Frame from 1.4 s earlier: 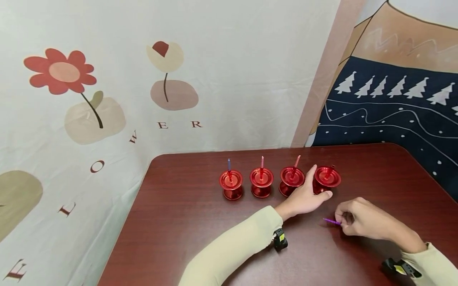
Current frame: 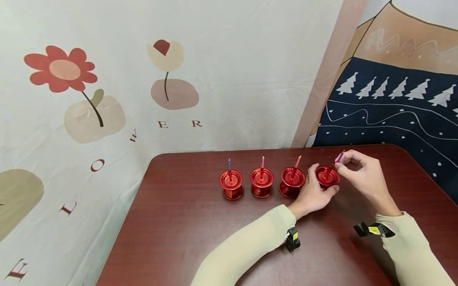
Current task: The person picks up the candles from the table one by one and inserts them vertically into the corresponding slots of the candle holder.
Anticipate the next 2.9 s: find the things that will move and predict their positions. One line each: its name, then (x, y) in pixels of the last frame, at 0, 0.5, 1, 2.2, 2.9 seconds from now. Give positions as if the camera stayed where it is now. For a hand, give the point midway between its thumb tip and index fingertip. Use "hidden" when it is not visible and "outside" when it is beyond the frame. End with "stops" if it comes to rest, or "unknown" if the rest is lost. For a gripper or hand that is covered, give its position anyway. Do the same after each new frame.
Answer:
purple candle: (339, 157) (336, 152) (333, 156) (332, 159) (329, 159)
right hand: (331, 164) (329, 156) (325, 159) (323, 159) (320, 160)

